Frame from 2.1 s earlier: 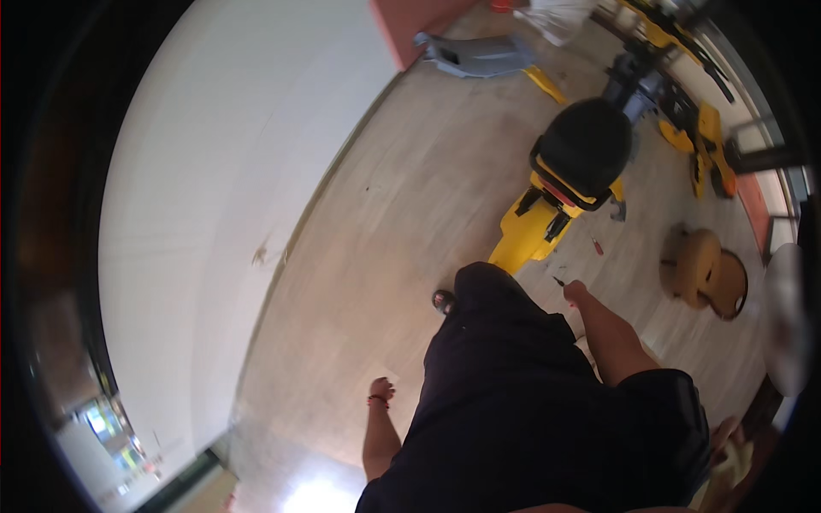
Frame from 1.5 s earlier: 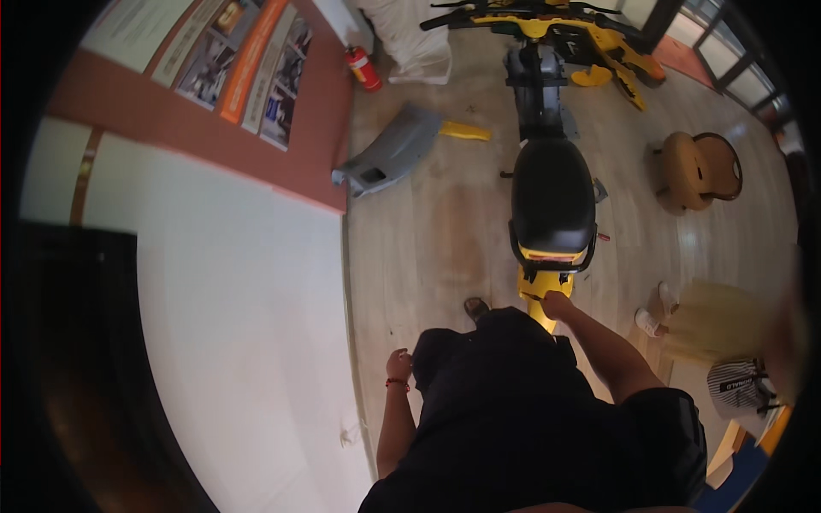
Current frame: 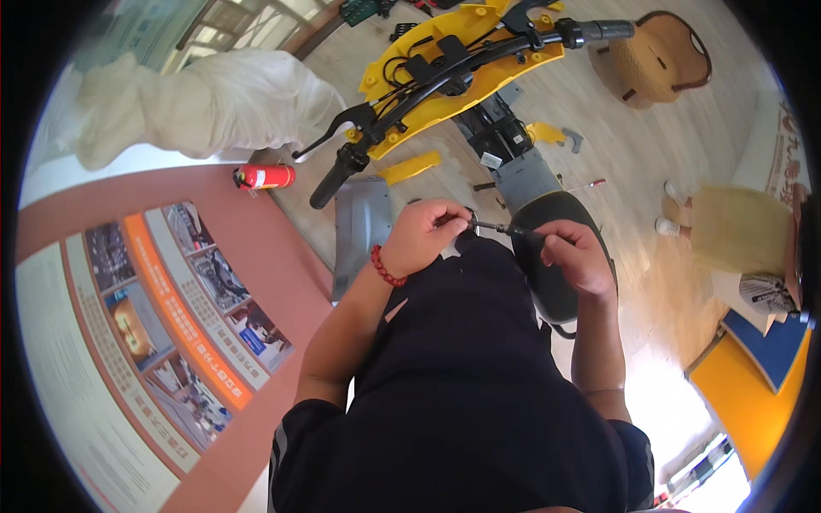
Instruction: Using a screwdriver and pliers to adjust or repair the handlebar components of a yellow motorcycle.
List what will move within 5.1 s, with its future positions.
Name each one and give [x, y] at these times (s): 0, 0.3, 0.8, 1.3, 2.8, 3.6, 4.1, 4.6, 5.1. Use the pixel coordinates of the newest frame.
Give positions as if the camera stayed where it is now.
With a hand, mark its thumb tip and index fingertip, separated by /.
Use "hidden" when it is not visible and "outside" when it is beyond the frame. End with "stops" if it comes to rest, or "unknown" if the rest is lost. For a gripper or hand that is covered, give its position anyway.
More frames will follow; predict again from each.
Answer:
black-handled screwdriver: [516, 232] [526, 205] [513, 137] [512, 156] [520, 181] [581, 125] [563, 102] [444, 71] [403, 82]
left hand: [461, 225]/[465, 220] [474, 182]/[477, 182] [447, 117]/[468, 100] [472, 119]/[482, 113] [354, 131]/[357, 121] [350, 129]/[352, 121] [327, 152]/[328, 138] [335, 108]/[344, 99] [352, 72]/[364, 66]
right hand: [547, 242]/[534, 237] [555, 225]/[542, 219] [558, 166]/[534, 168] [548, 181]/[521, 182] [547, 197]/[531, 200] [595, 161]/[598, 148] [596, 133]/[595, 121] [475, 80]/[485, 70] [408, 80]/[429, 85]

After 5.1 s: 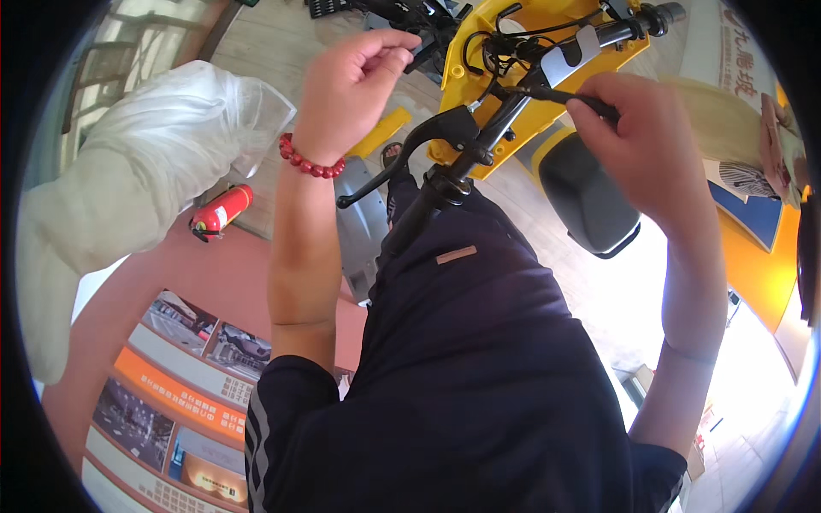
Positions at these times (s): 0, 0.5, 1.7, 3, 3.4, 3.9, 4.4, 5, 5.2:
black-handled screwdriver: [554, 96] [543, 110] [550, 115] [550, 122] [552, 123] [552, 122] [546, 116] [540, 118] [537, 117]
left hand: [403, 60]/[413, 47] [520, 182]/[534, 170] [548, 111]/[575, 114] [548, 112]/[570, 120] [547, 111]/[567, 127] [542, 109]/[569, 128] [547, 113]/[565, 128] [543, 111]/[566, 128] [542, 108]/[564, 126]
right hand: [584, 106]/[593, 107] [571, 128]/[587, 134] [594, 134]/[589, 139] [579, 129]/[580, 147] [582, 160]/[591, 160] [575, 153]/[590, 164] [583, 163]/[588, 135] [585, 164]/[583, 140] [571, 153]/[572, 143]

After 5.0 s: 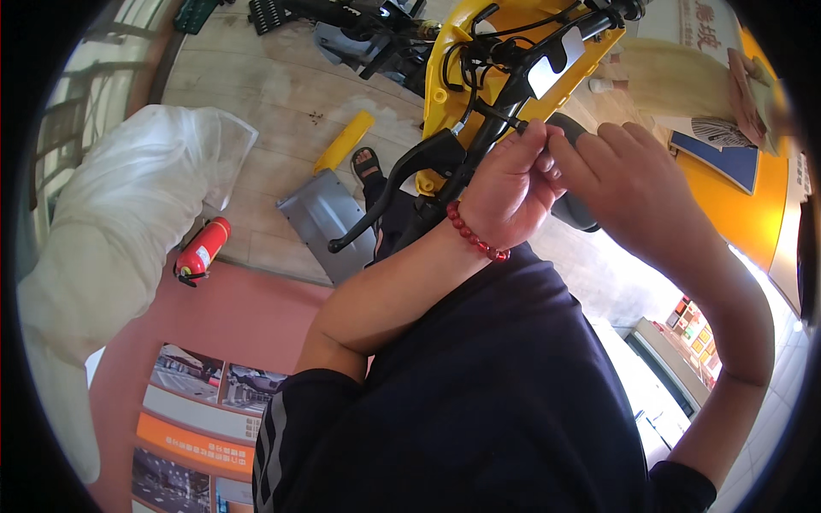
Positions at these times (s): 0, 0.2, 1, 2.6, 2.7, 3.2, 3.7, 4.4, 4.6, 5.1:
black-handled screwdriver: [526, 128] [522, 127] [532, 124] [518, 128] [519, 126] [519, 128] [510, 124] [629, 130] [650, 94] [632, 45]
left hand: [527, 119]/[554, 135] [526, 115]/[551, 132] [530, 121]/[543, 141] [519, 117]/[546, 129] [518, 119]/[547, 129] [515, 119]/[540, 132] [512, 117]/[537, 128] [615, 115]/[628, 123] [636, 81]/[646, 85] [605, 35]/[626, 32]
right hand: [577, 174]/[574, 149] [562, 164]/[561, 150] [568, 162]/[571, 157] [554, 141]/[563, 180] [551, 146]/[565, 177] [541, 167]/[563, 171] [539, 154]/[551, 166] [654, 169]/[649, 153] [675, 125]/[671, 116] [663, 68]/[661, 66]

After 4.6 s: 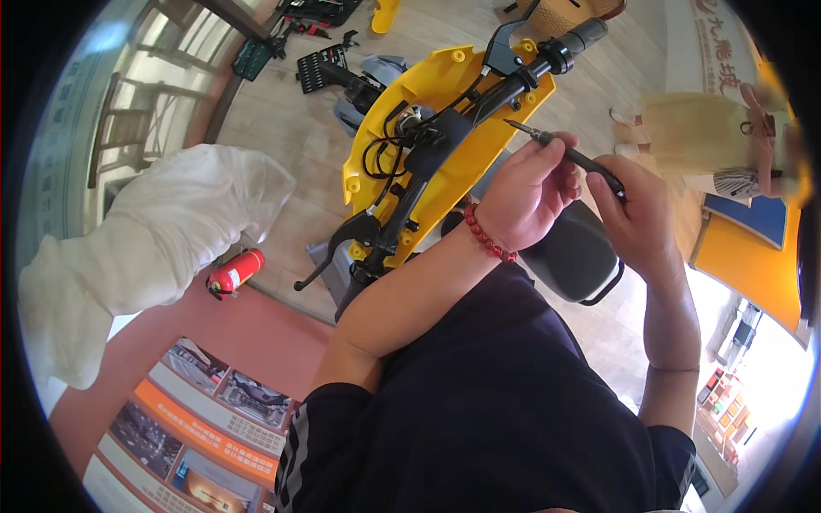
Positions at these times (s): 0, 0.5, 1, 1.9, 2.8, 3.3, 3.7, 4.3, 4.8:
black-handled screwdriver: [567, 153] [540, 103] [535, 102] [518, 79] [529, 94] stops
left hand: [552, 141]/[568, 143] [518, 101]/[542, 90] [515, 100]/[538, 88] [510, 84]/[525, 81] [506, 84]/[525, 86] [500, 82]/[521, 89] [494, 85]/[519, 91] [505, 84]/[528, 88] [497, 81]/[523, 89]
right hand: [594, 180]/[596, 171] [566, 118]/[570, 117] [565, 116]/[571, 114] [540, 74]/[559, 88] [557, 104]/[538, 70] [558, 112]/[572, 103] [553, 110]/[588, 97] [571, 120]/[553, 90] [569, 111]/[566, 78]

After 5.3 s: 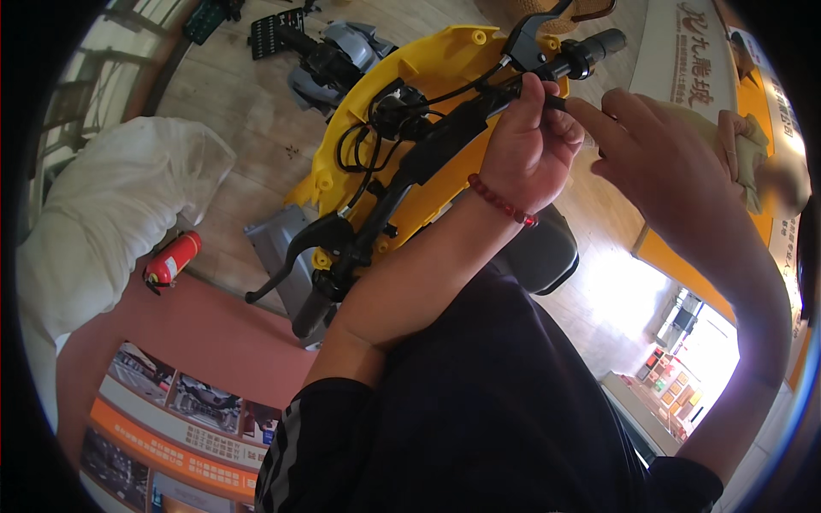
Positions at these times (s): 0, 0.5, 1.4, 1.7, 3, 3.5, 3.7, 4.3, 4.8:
black-handled screwdriver: [552, 101] [550, 99] [550, 101] [550, 99] [539, 99] [529, 97] hidden hidden hidden
right hand: [599, 154]/[592, 104] [603, 129]/[583, 82] [611, 157]/[586, 110] [577, 132]/[582, 105] [558, 112]/[596, 124] [546, 112]/[582, 125] [542, 110]/[575, 120] [535, 92]/[570, 124] [547, 114]/[568, 139]

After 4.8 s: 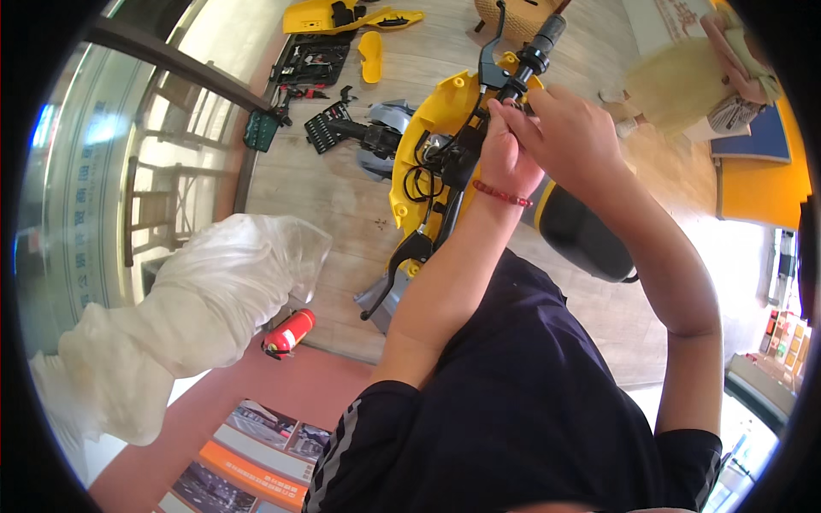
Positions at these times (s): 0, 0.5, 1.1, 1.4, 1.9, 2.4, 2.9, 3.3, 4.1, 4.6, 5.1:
black-handled screwdriver: hidden [566, 214] [589, 224] [585, 227] [553, 236] [580, 302] [645, 337] [677, 320] [692, 228] [613, 154] [554, 160]
left hand: [492, 99]/[520, 98] [536, 184]/[552, 195] [574, 213]/[584, 210] [556, 219]/[564, 214] [513, 229]/[522, 224] [560, 275]/[554, 278] [646, 310]/[637, 314] [674, 293]/[668, 297] [681, 232]/[679, 232] [637, 268]/[634, 269] [624, 289]/[622, 286]
right hand: [511, 112]/[542, 121] [582, 232]/[577, 224] [607, 236]/[595, 240] [601, 231]/[590, 236] [578, 243]/[569, 248] [596, 312]/[586, 320] [647, 342]/[639, 351] [683, 326]/[679, 333] [700, 227]/[696, 231] [621, 160]/[621, 158] [561, 155]/[557, 156]

